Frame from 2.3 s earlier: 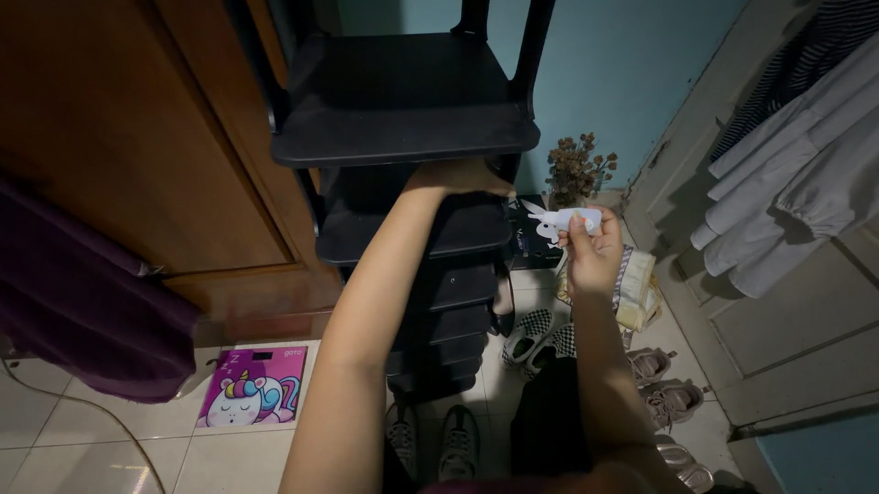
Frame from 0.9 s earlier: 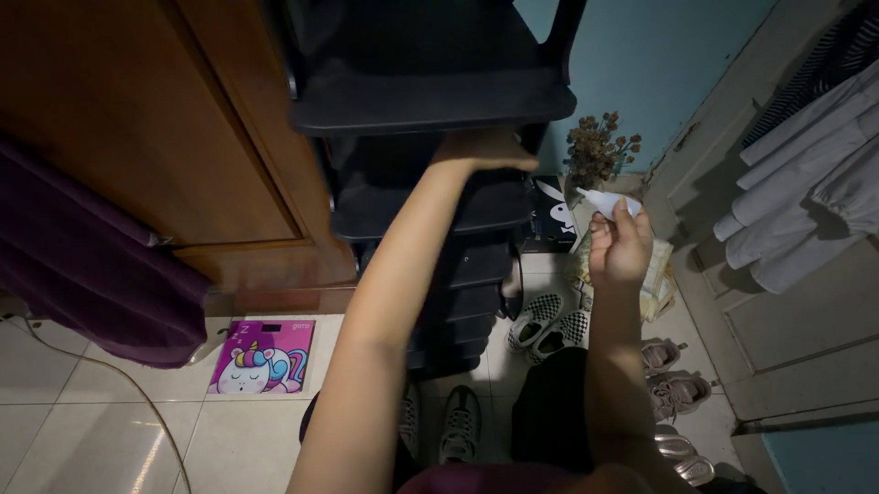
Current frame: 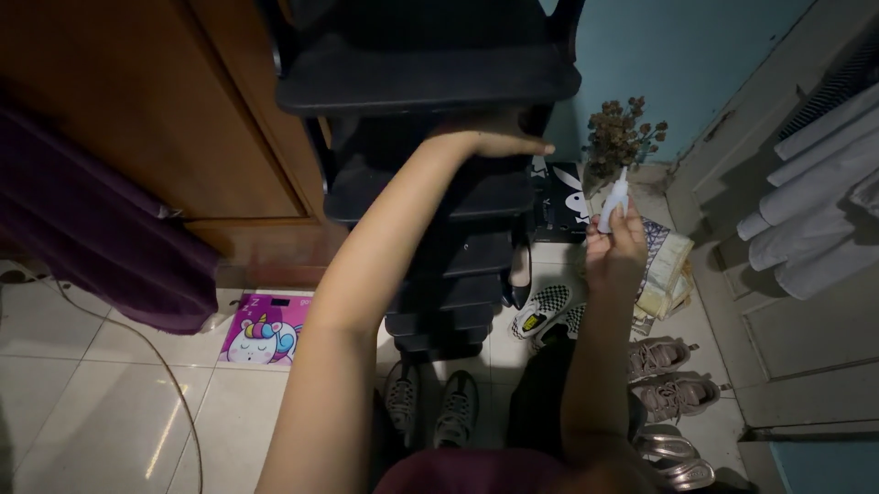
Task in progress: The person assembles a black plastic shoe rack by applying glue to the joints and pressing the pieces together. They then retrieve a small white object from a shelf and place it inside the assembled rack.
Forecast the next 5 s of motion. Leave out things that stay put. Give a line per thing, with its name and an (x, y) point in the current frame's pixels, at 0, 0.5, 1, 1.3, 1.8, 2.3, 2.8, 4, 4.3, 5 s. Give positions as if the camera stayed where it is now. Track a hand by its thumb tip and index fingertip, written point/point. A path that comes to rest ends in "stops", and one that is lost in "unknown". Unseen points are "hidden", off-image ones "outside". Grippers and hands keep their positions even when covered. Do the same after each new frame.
small white glue bottle: (614, 203) (611, 216) (545, 293) (480, 301) (410, 301) (426, 322) (454, 357) outside outside hidden
small white glue cap: hidden hidden hidden (469, 216) (462, 252) (453, 299) (463, 364) outside hidden hidden
left hand: (552, 154)/(533, 105) (419, 217)/(409, 203) (544, 310)/(536, 278) (485, 308)/(487, 290) (414, 305)/(418, 290) (432, 339)/(418, 308) (456, 370)/(440, 335) outside outside (608, 407)/(593, 370)
right hand: (619, 211)/(619, 199) (610, 218)/(610, 210) (544, 309)/(567, 282) (517, 303)/(527, 269) (457, 211)/(455, 189) (461, 298)/(451, 286) (478, 360)/(471, 347) outside outside outside

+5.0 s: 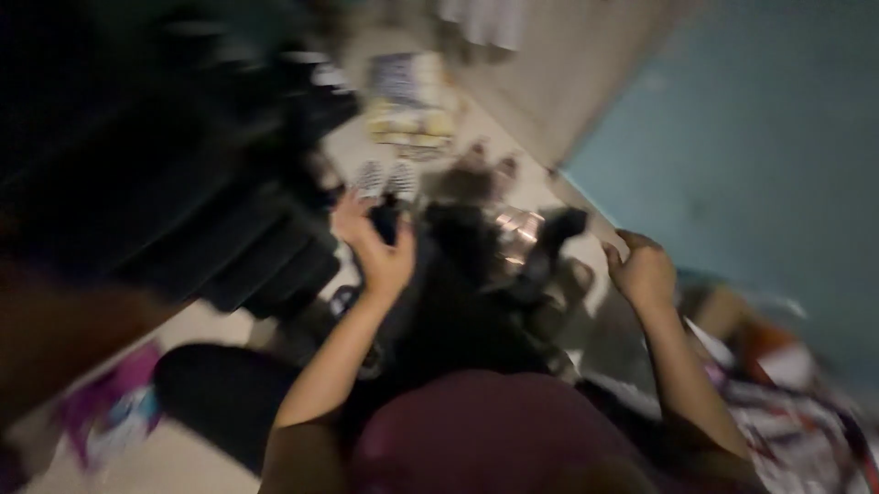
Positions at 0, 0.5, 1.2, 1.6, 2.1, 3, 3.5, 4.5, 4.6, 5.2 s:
black plastic shoe rack: (158, 199) (158, 199) (107, 159) (109, 161) (88, 166) outside outside (19, 153) (22, 156) (71, 179)
left hand: (406, 221)/(373, 201) (126, 254)/(49, 291) (89, 257)/(33, 249) (25, 250)/(41, 234) outside (32, 214)/(11, 203) (33, 213)/(24, 204) (33, 215)/(9, 204) (30, 214)/(8, 206) (50, 216)/(22, 210)
right hand: (610, 248)/(622, 237) (244, 137)/(236, 107) (215, 147)/(202, 122) (196, 197)/(193, 161) (175, 195)/(175, 146) (38, 123)/(34, 76) (32, 122)/(31, 78) (20, 114)/(17, 70) (23, 117)/(26, 77) (52, 127)/(57, 95)

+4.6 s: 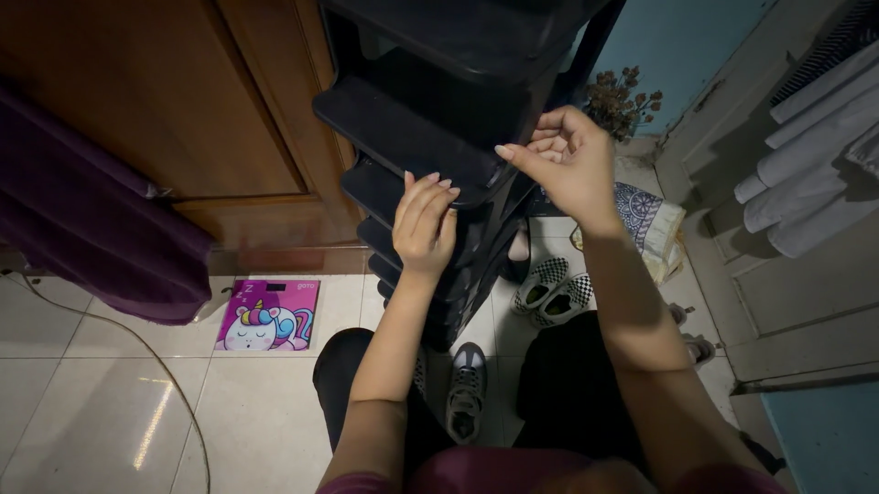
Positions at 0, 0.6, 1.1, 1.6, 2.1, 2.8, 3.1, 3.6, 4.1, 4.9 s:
black plastic shoe rack: (444, 151) (446, 176) (444, 161) (445, 154) (445, 154) hidden hidden hidden hidden hidden
left hand: (450, 199)/(453, 190) (454, 205)/(454, 195) (451, 205)/(450, 194) (474, 248)/(461, 233) (354, 254)/(334, 242) outside unknown
right hand: (508, 147)/(530, 126) (508, 158)/(532, 143) (541, 169)/(562, 136) (555, 246)/(548, 236) (406, 321)/(394, 313) (79, 310)/(76, 303) unknown

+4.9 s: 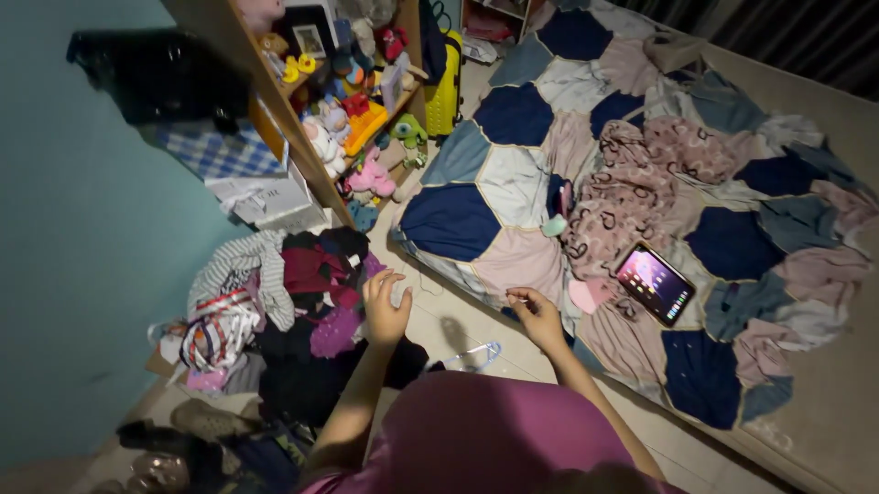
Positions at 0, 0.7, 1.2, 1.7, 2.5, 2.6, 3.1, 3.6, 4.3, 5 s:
left hand: (408, 292)/(402, 279) (386, 150)/(374, 130) (347, 75)/(335, 56) (389, 2)/outside outside outside outside outside outside outside
right hand: (512, 301)/(509, 295) (474, 151)/(470, 148) (441, 101)/(439, 99) (456, 55)/(468, 44) outside outside outside outside outside outside

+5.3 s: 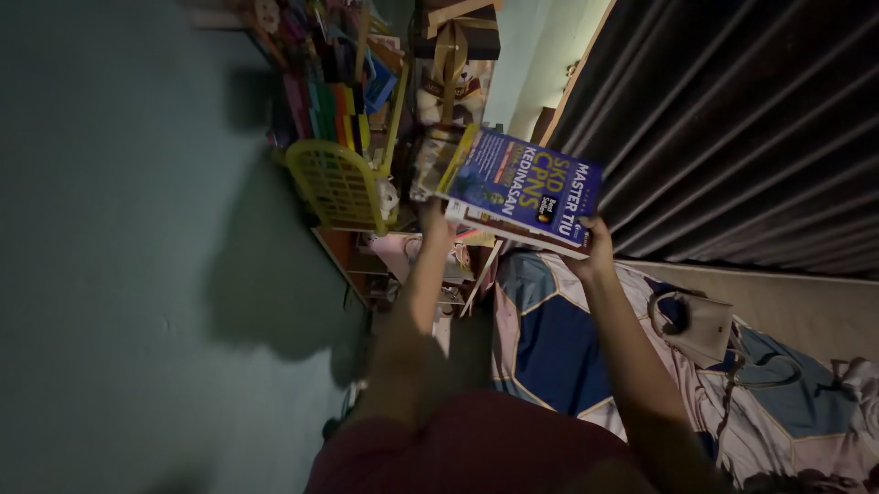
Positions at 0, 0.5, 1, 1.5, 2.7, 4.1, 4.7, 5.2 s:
stack of books with blue cover: (522, 188) (571, 255) (671, 264) (568, 186) (483, 162) stops
roll of white tape: hidden (440, 158) (445, 156) (417, 209) (450, 272) (617, 387) (650, 389) (618, 370)
left hand: (437, 189)/(441, 182) (484, 244)/(505, 240) (448, 167)/(448, 156) (409, 237)/(401, 225) (429, 279)/(428, 262) (626, 403)/(624, 389) (648, 396)/(649, 389) (663, 406)/(659, 403)
right hand: (582, 224)/(568, 209) (617, 305)/(606, 284) (696, 337)/(687, 307) (614, 237)/(603, 214) (554, 223)/(569, 208) (667, 424)/(668, 414) (681, 417)/(693, 407) (663, 408)/(669, 404)

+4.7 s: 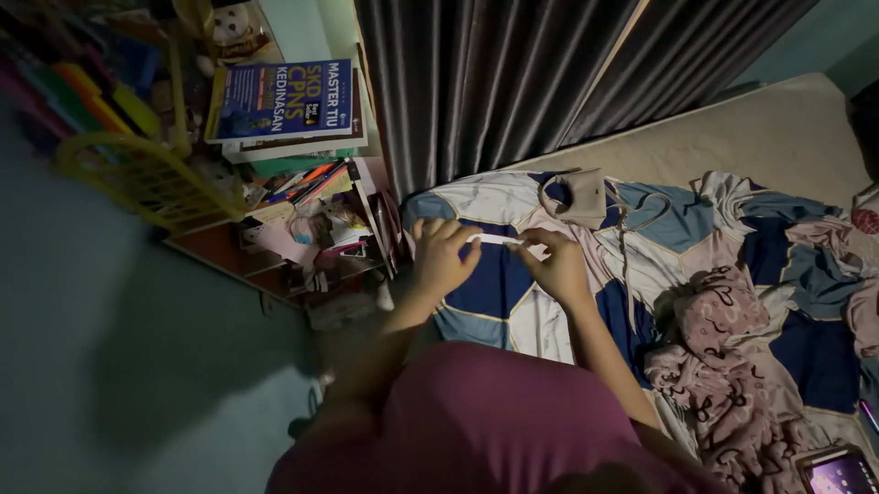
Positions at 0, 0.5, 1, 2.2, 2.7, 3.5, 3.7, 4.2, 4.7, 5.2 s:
roll of white tape: (492, 239) (462, 235) (447, 231) (482, 214) (493, 235) (484, 240) (480, 242) (474, 243) (464, 226) (459, 220)
left hand: (479, 241)/(478, 235) (492, 243)/(488, 242) (471, 237)/(470, 235) (497, 233)/(496, 212) (505, 245)/(499, 234) (502, 245)/(497, 237) (501, 244)/(494, 239) (500, 249)/(492, 245) (496, 237)/(493, 236) (487, 235)/(492, 223)
right hand: (515, 248)/(523, 236) (501, 248)/(502, 242) (489, 248)/(484, 237) (518, 236)/(581, 199) (538, 237)/(621, 208) (520, 250)/(574, 210) (523, 248)/(550, 226) (519, 255)/(527, 239) (509, 241)/(572, 186) (510, 232)/(570, 196)

